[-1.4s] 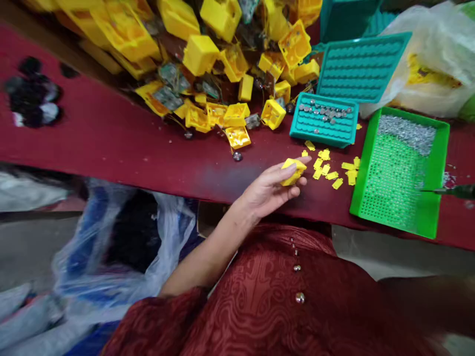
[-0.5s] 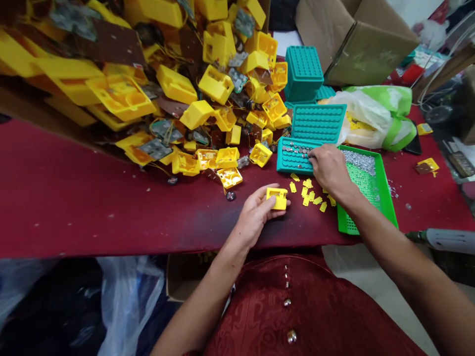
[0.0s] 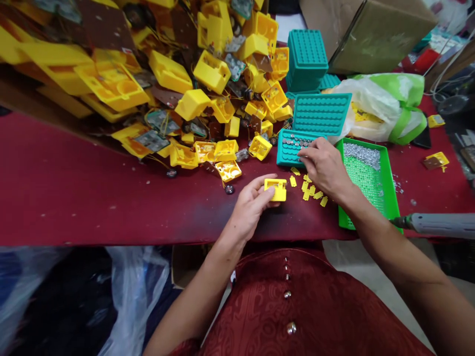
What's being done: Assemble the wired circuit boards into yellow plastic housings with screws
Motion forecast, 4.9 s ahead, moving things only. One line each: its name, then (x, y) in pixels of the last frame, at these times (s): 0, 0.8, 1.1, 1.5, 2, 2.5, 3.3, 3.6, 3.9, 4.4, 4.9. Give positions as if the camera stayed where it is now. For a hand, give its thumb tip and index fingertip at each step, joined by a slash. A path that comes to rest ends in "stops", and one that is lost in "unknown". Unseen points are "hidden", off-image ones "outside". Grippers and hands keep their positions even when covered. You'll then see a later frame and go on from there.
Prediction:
left hand: (281, 187)/(277, 178) (278, 187)/(273, 172) (280, 190)/(274, 175) (276, 190)/(271, 176) (280, 190)/(275, 174) (277, 186)/(268, 173) (281, 191)/(278, 175) (278, 183)/(273, 176) (272, 182)/(267, 175) (269, 184)/(266, 174) (275, 185)/(275, 175)
right hand: (300, 157)/(295, 159) (301, 163)/(299, 164) (280, 181)/(276, 182) (285, 183)/(277, 181) (288, 180)/(287, 177) (294, 182)/(296, 179) (280, 185)/(290, 180) (314, 156)/(316, 158) (310, 157)/(302, 156) (303, 153)/(303, 158) (279, 183)/(278, 186)

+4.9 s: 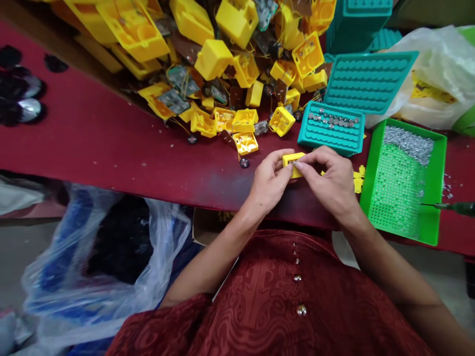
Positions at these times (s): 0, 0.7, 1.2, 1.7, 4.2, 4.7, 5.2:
yellow plastic housing: (294, 164) (301, 169) (307, 170) (313, 174) (335, 195) stops
grey electric screwdriver: (465, 209) (465, 209) (465, 209) (465, 209) hidden hidden outside
left hand: (292, 165)/(293, 154) (302, 172)/(300, 158) (310, 177)/(308, 160) (322, 176)/(313, 161) (352, 202)/(335, 184) stops
right hand: (297, 163)/(295, 166) (303, 167)/(304, 171) (299, 173)/(317, 161) (309, 187)/(307, 189) unknown

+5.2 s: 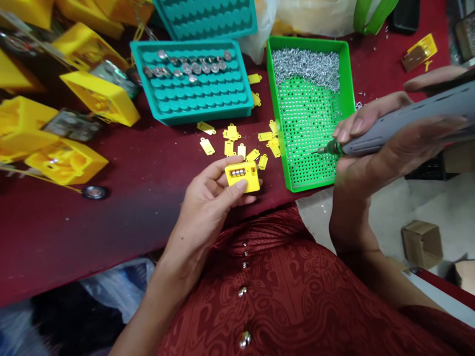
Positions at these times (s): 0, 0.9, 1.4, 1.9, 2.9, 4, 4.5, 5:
yellow plastic housing: (242, 177) (252, 182) (236, 185) (179, 190) (138, 205) (190, 181) (195, 181) (187, 188)
grey electric screwdriver: (412, 124) hidden hidden (317, 169) stops
small yellow battery cover: hidden hidden hidden hidden (186, 176) (182, 183) (191, 183) (189, 185)
left hand: (257, 178)/(244, 159) (259, 182)/(251, 167) (238, 184)/(237, 167) (179, 190)/(181, 168) (135, 209)/(135, 183) (196, 189)/(184, 161) (196, 193)/(189, 158) (190, 187)/(189, 169)

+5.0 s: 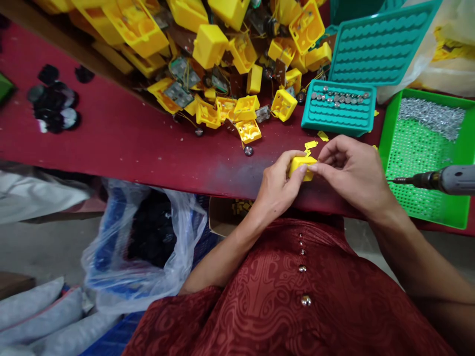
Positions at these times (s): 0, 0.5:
right hand: (310, 165)/(315, 162) (306, 166)/(303, 162)

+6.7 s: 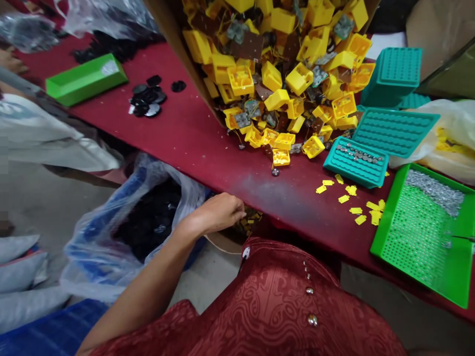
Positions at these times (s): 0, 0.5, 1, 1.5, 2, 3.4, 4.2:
yellow plastic housing: (313, 146) (326, 140) (345, 130) (328, 162) (307, 187) (328, 202) (323, 179)
small wired circuit board: (296, 148) (304, 162) (313, 175) (321, 189) (315, 207) hidden (309, 195)
shallow yellow housing base with wired board: (281, 157) (287, 166) (295, 176) (303, 187) (301, 183) stops
left hand: (241, 214)/(239, 220) (317, 149)/(326, 145) (338, 131)/(338, 125) (342, 163)/(340, 163) (309, 205)/(318, 164) (328, 213)/(339, 191) (344, 181)/(330, 160)

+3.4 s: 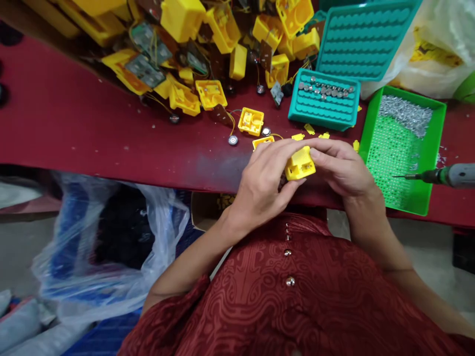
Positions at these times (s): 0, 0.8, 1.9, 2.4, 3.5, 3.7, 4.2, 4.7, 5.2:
yellow plastic housing: (300, 163) (284, 136) (286, 179) (278, 163) (299, 169) (297, 169) (299, 169) (299, 170) (293, 167)
small wired circuit board: hidden (281, 158) (297, 184) (294, 168) (302, 174) (295, 173) (296, 174) (307, 171) (305, 173)
left hand: (302, 176)/(309, 147) (308, 133)/(289, 106) (297, 170)/(293, 173) (304, 171)/(283, 162) (304, 153)/(308, 154) (301, 152)/(307, 154) (310, 158)/(306, 151) (300, 153)/(304, 155) (293, 138)/(297, 139)
right hand: (304, 152)/(292, 155) (278, 162)/(279, 150) (321, 165)/(311, 160) (324, 152)/(312, 145) (308, 175)/(301, 169) (316, 169)/(305, 173) (307, 171)/(301, 174) (317, 162)/(311, 163) (315, 170)/(312, 165)

